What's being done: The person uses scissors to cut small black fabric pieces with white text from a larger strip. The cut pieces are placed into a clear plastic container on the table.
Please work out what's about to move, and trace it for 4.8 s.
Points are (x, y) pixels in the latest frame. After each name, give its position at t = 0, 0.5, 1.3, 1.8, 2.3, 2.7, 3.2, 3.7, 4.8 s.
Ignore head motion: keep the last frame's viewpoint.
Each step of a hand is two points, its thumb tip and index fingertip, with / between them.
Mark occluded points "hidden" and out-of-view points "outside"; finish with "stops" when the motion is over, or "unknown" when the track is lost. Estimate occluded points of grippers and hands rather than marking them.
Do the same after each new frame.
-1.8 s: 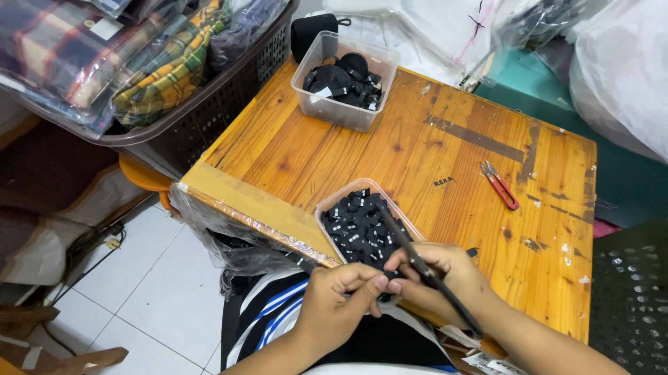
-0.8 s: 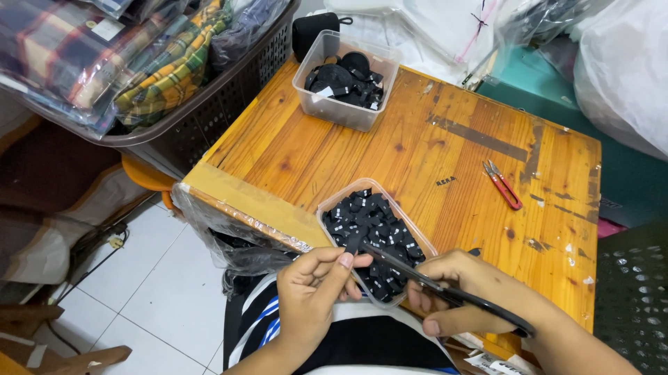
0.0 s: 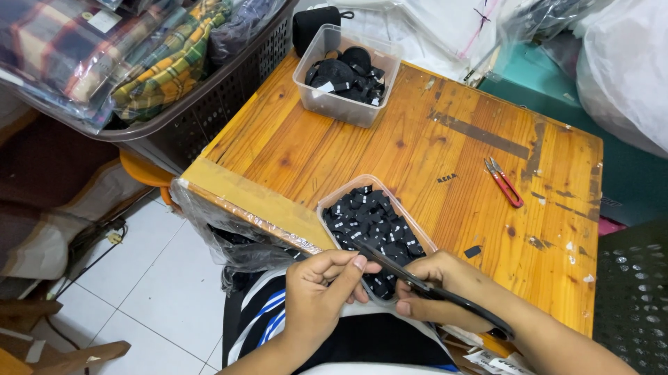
large black scissors: (426, 289) (423, 286) (441, 257) (439, 279) (430, 287) (427, 287) (423, 285) (432, 260) (434, 289)
black fabric label strip with white text: (355, 256) (355, 254) (388, 274) (349, 246) (352, 249) (355, 254) (355, 253) (380, 273) (351, 247)
left hand: (360, 259)/(367, 265) (361, 258)/(369, 262) (391, 283)/(393, 282) (347, 256)/(357, 257) (353, 257)/(368, 259) (362, 263)/(377, 264) (361, 261)/(376, 264) (378, 272)/(385, 277) (350, 258)/(361, 258)
right hand: (390, 308)/(414, 313) (391, 307)/(419, 312) (405, 259)/(407, 271) (424, 343)/(423, 306) (414, 338)/(424, 313) (404, 328)/(421, 313) (393, 309)/(420, 312) (395, 277)/(393, 267) (441, 346)/(427, 317)

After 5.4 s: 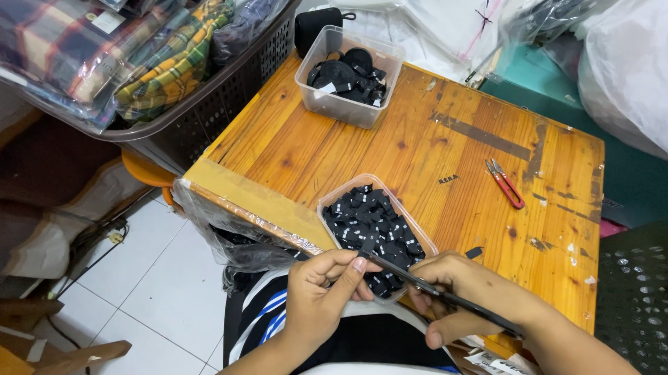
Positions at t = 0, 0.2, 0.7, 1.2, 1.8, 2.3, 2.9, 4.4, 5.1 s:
large black scissors: (432, 291) (426, 289) (426, 286) (446, 250) (440, 255) (445, 249) (444, 255) (415, 295) (415, 293)
black fabric label strip with white text: (360, 254) (358, 253) (356, 250) (362, 254) (401, 269) (375, 271) (384, 277) (353, 269) (353, 267)
left hand: (364, 263)/(376, 265) (362, 260)/(374, 265) (361, 257)/(374, 261) (371, 265)/(371, 249) (407, 278)/(405, 272) (382, 277)/(383, 273) (382, 286)/(387, 280) (358, 276)/(359, 270) (354, 275)/(359, 267)
right hand: (423, 343)/(430, 317) (402, 334)/(423, 316) (396, 323)/(424, 313) (410, 260)/(413, 263) (405, 270)/(417, 264) (413, 256)/(422, 251) (404, 267)/(418, 260) (383, 329)/(394, 292) (381, 323)/(400, 289)

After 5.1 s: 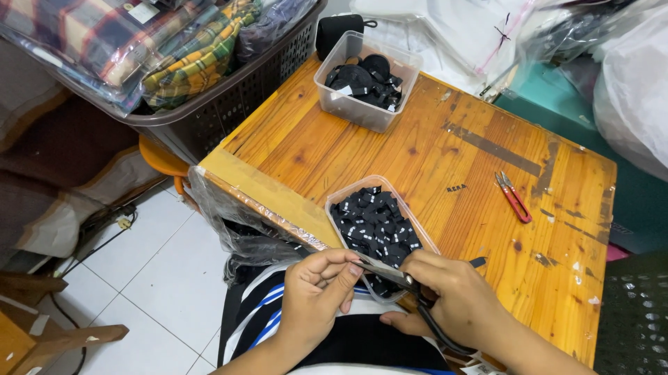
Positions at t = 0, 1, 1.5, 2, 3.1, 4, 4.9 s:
large black scissors: (415, 292) (415, 290) (414, 288) (432, 282) (494, 265) (436, 333) (422, 295)
black fabric label strip with white text: (356, 261) (355, 259) (355, 257) (372, 266) (345, 271) (329, 255) (354, 243)
left hand: (357, 268)/(362, 262) (357, 265)/(362, 260) (358, 262)/(362, 257) (372, 271)/(371, 260) (363, 269)/(367, 270) (336, 260)/(341, 258) (349, 249)/(352, 244)
right hand: (380, 318)/(401, 287) (387, 289)/(409, 290) (387, 292)/(395, 281) (390, 308)/(399, 282) (448, 264)/(468, 239) (431, 351)/(414, 319) (436, 321)/(404, 293)

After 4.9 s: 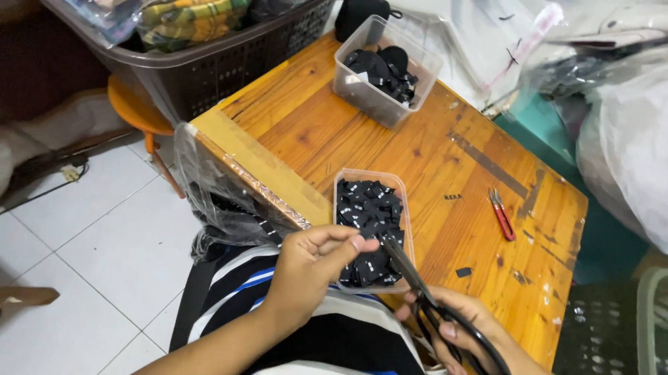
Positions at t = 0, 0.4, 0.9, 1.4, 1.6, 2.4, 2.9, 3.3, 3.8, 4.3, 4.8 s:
large black scissors: (426, 299) (429, 304) (416, 303) (414, 305) (413, 304) (435, 298) (448, 233) (465, 241) (472, 281) (461, 301) (505, 324)
black fabric label strip with white text: (366, 235) (373, 238) (369, 247) (368, 249) (369, 248) (369, 251) (354, 245) (359, 260) (377, 284) (408, 303) (376, 274)
shallow clear plastic container of cut black labels: (373, 231) (373, 231) (373, 231) (373, 231) (373, 231) (373, 231) (373, 231) (400, 241) (418, 245) stops
left hand: (360, 241)/(363, 237) (367, 246)/(370, 240) (365, 253)/(367, 256) (365, 254)/(372, 261) (367, 252)/(373, 259) (371, 255)/(377, 260) (364, 244)/(368, 237) (374, 262)/(378, 255) (401, 287)/(403, 282) (425, 311)/(425, 316) (394, 273)/(400, 275)
right hand: (441, 326)/(404, 294) (441, 328)/(401, 314) (430, 321)/(391, 301) (423, 319)/(390, 300) (423, 316)/(388, 301) (446, 315)/(410, 292) (444, 237)/(447, 220) (443, 240)/(449, 237) (436, 291)/(444, 281) (424, 305)/(436, 301) outside/(471, 322)

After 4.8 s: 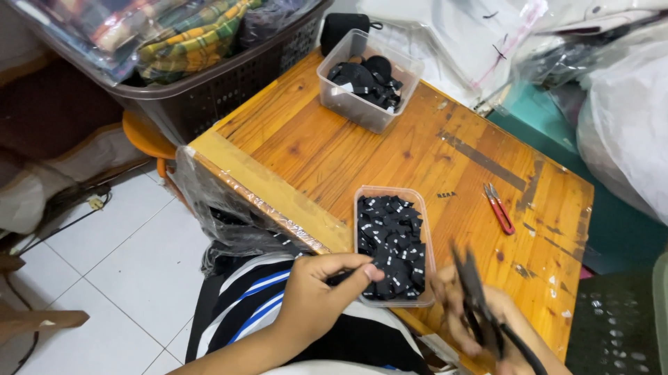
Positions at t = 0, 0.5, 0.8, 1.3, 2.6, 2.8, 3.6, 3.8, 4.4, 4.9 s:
large black scissors: (480, 312) (428, 324) (421, 319) (417, 319) (442, 308) (445, 300) (431, 330) (425, 319) (417, 314) (416, 313)
black fabric label strip with white text: (355, 272) (366, 257) (372, 265) (373, 267) (390, 312) (389, 309) (369, 262) (374, 262) (374, 269) (373, 269)
left hand: (372, 270)/(378, 272) (365, 261)/(371, 262) (370, 270)/(378, 268) (372, 272)/(381, 272) (401, 313)/(405, 317) (400, 314)/(410, 305) (368, 265)/(377, 268) (369, 269)/(379, 267) (374, 273)/(383, 272) (374, 272)/(384, 272)
right hand: (522, 372)/(454, 315) (449, 343)/(411, 337) (447, 325)/(402, 352) (438, 326)/(408, 347) (415, 317)/(414, 311) (416, 307)/(418, 313) (446, 341)/(416, 349) (444, 338)/(417, 346) (429, 320)/(414, 343) (423, 320)/(419, 344)

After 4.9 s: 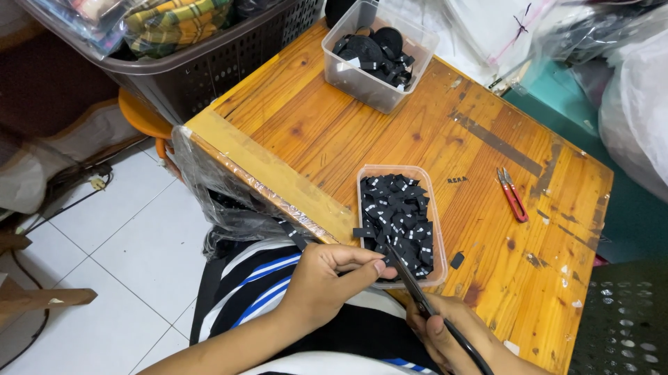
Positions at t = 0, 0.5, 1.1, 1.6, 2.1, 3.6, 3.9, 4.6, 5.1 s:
large black scissors: (426, 307) (426, 303) (450, 293) (443, 310) (457, 298) (426, 309) (425, 308) (448, 293) (452, 301)
black fabric label strip with white text: (381, 260) (372, 258) (352, 250) (379, 251) (403, 304) (383, 256) (381, 256) (372, 269) (410, 305)
left hand: (382, 264)/(392, 264) (378, 260)/(389, 264) (366, 252)/(372, 243) (375, 256)/(385, 254) (418, 309)/(422, 312) (382, 260)/(390, 270) (384, 260)/(390, 270) (388, 267)/(395, 277) (416, 310)/(417, 315)
right hand: (435, 316)/(427, 338) (431, 318)/(432, 336) (466, 307)/(439, 319) (419, 285)/(423, 314) (426, 299)/(426, 303) (439, 322)/(413, 335) (438, 317)/(423, 337) (451, 312)/(417, 311) (422, 307)/(423, 311)

